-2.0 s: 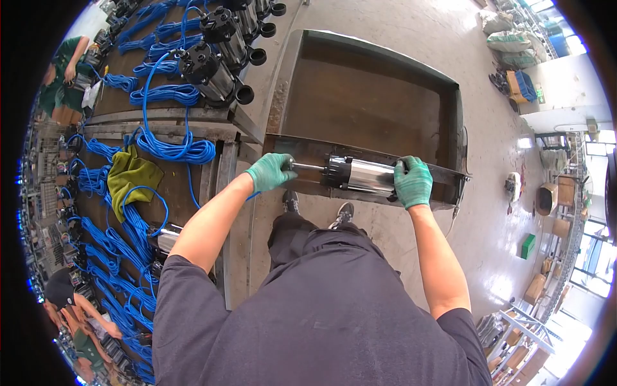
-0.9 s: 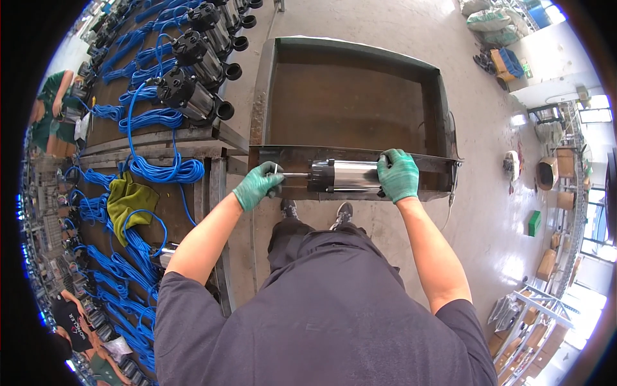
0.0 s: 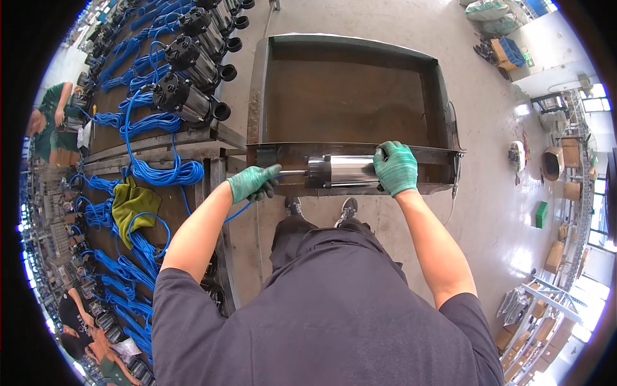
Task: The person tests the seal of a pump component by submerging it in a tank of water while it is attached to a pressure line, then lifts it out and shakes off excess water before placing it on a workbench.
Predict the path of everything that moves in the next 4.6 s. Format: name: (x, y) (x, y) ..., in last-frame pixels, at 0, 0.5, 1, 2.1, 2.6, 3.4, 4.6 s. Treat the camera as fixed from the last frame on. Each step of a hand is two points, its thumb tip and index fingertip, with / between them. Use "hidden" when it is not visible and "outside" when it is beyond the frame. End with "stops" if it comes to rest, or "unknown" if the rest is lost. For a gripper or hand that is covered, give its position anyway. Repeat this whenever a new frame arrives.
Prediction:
steel and black submersible pump: (347, 172) (340, 171) (327, 169) (358, 172) (350, 173) (352, 177) (323, 174)
metal T-handle pressure fitting: (286, 173) (274, 173) (268, 172) (295, 171) (281, 176) (285, 181) (315, 108)
air hose with metal coupler: (455, 190) (455, 190) (455, 190) (317, 203) (259, 217) (257, 218) (451, 188)
left hand: (280, 173)/(274, 186) (275, 181)/(268, 181) (266, 175)/(258, 172) (285, 147)/(295, 149) (251, 160)/(257, 171) (260, 162)/(265, 173) (237, 195)/(233, 193)
right hand: (379, 150)/(382, 151) (376, 150)/(379, 152) (371, 150)/(376, 148) (319, 210)/(321, 193) (374, 156)/(374, 153) (377, 156)/(375, 153) (446, 190)/(449, 192)

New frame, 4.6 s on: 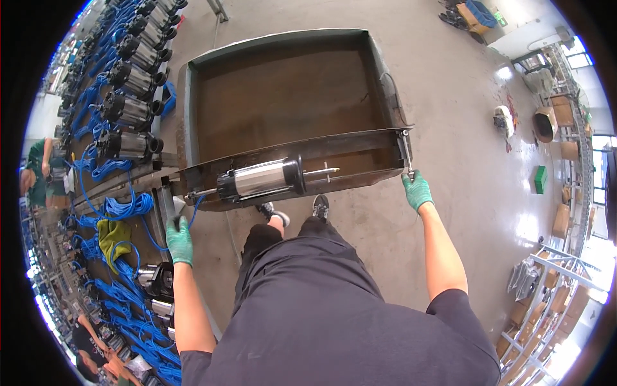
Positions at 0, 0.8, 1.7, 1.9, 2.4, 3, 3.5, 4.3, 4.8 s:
steel and black submersible pump: (260, 180) (282, 181) (301, 112) (294, 117) (280, 118) stops
air hose with metal coupler: (410, 172) (395, 170) (395, 170) (395, 170) hidden hidden hidden hidden hidden
left hand: (181, 215)/(180, 213) (170, 221)/(170, 216) (220, 134)/(215, 142) (220, 135)/(217, 148) (218, 137)/(217, 150) (215, 138)/(211, 152) (212, 139)/(209, 151) stops
right hand: (403, 175)/(409, 176) (299, 167)/(298, 157) (313, 94)/(315, 85) (307, 105)/(309, 93) (300, 107)/(300, 95) (366, 110)/(370, 112) (360, 110)/(368, 116) stops

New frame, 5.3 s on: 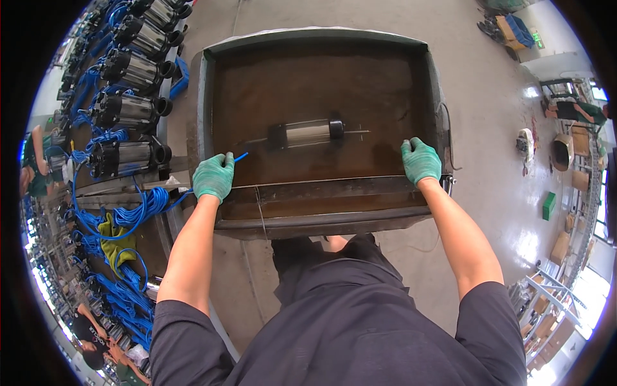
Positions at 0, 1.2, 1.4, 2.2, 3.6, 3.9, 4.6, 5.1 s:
steel and black submersible pump: (307, 133) (307, 133) (307, 133) (307, 133) (321, 138) (311, 143) (311, 146) (302, 142)
left hand: (230, 153)/(225, 167) (230, 153)/(225, 166) (230, 153)/(226, 166) (230, 153)/(225, 165) (320, 129)/(310, 127) (314, 139)/(303, 136) (312, 144)/(301, 142) (288, 143)/(270, 151)

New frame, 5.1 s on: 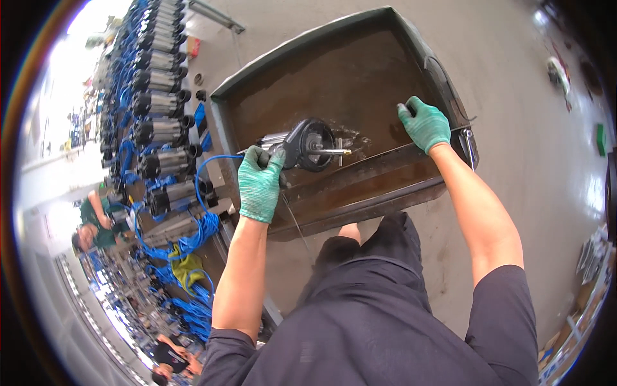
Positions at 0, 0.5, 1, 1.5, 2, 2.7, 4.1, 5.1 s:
steel and black submersible pump: (294, 147) (274, 211) (314, 211) (319, 210) (331, 202) stops
metal T-handle pressure fitting: (273, 157) (273, 157) (273, 157) (279, 212) (293, 207) (286, 209) (266, 211) (250, 223)
metal T-handle pressure fitting: (332, 152) (336, 188) (385, 188) hidden hidden hidden hidden (395, 180)
left hand: (281, 151)/(268, 162) (294, 203)/(278, 218) (361, 212)/(345, 212) (259, 227)/(257, 217) (267, 211)/(275, 218) (267, 220)/(273, 214) (257, 218)/(263, 218) (297, 231)/(279, 214)
right hand: (398, 107)/(406, 112) (345, 192)/(338, 183) (385, 192)/(379, 189) (335, 189)/(335, 174) (343, 185)/(341, 176) (344, 182)/(344, 177) (341, 184)/(342, 183) (389, 185)/(400, 176)

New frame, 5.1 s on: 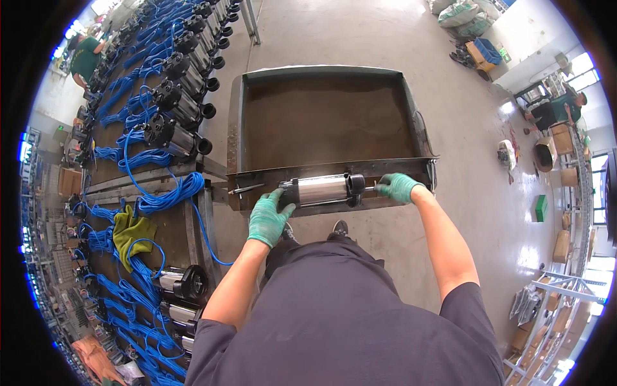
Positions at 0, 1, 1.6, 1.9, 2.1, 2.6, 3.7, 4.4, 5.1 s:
steel and black submersible pump: (323, 190) (321, 191) (321, 191) (320, 190) (321, 189) (316, 191) (368, 181) (360, 181) (342, 183)
left hand: (292, 207)/(279, 188) (293, 208)/(278, 190) (293, 209)/(277, 190) (293, 209)/(278, 190) (293, 209)/(277, 190) (248, 217)/(245, 219) (319, 180)/(317, 174) (290, 174)/(286, 175) (261, 184)/(260, 183)
right hand: (376, 187)/(382, 185) (373, 192)/(380, 186) (379, 175)/(369, 180) (376, 197)/(367, 187) (370, 188)/(365, 182) (393, 171)/(388, 177) (386, 182)/(390, 183) (385, 182)/(387, 174) (376, 181)/(378, 174)

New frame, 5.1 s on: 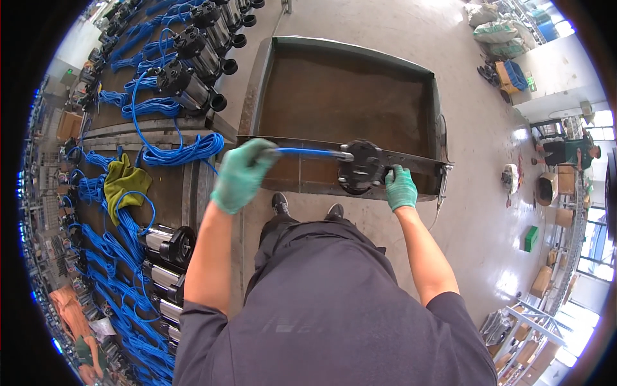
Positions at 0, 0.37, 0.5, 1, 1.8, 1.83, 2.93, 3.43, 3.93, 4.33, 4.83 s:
steel and black submersible pump: (360, 167) (374, 173) (371, 171) (327, 169) (324, 170) (318, 171) (157, 195) stops
steel and black submersible pump: (188, 88) (188, 88) (188, 88) (188, 88) (188, 88) (188, 88) (188, 88) (188, 88) (188, 86) (187, 96) (304, 154)
coiled blue power cable: (183, 152) (183, 152) (183, 152) (183, 152) (175, 169) (172, 174) (98, 191) (116, 183) stops
left hand: (279, 151)/(277, 151) (316, 150)/(313, 149) (302, 149)/(300, 148) (227, 165)/(228, 167) (203, 172)/(204, 167) (200, 178)/(199, 172) (121, 204)/(114, 204) (132, 166)/(136, 166) (167, 73)/(169, 78) (166, 75)/(182, 88) (233, 116)/(258, 130)
right hand: (388, 173)/(391, 166) (384, 178)/(388, 173) (389, 177)/(391, 170) (368, 158)/(363, 151) (367, 167)/(357, 156) (362, 170)/(353, 159) (186, 175)/(195, 170) (313, 156)/(313, 162) (377, 185)/(374, 185) (366, 187)/(362, 187) (359, 174)/(354, 155)

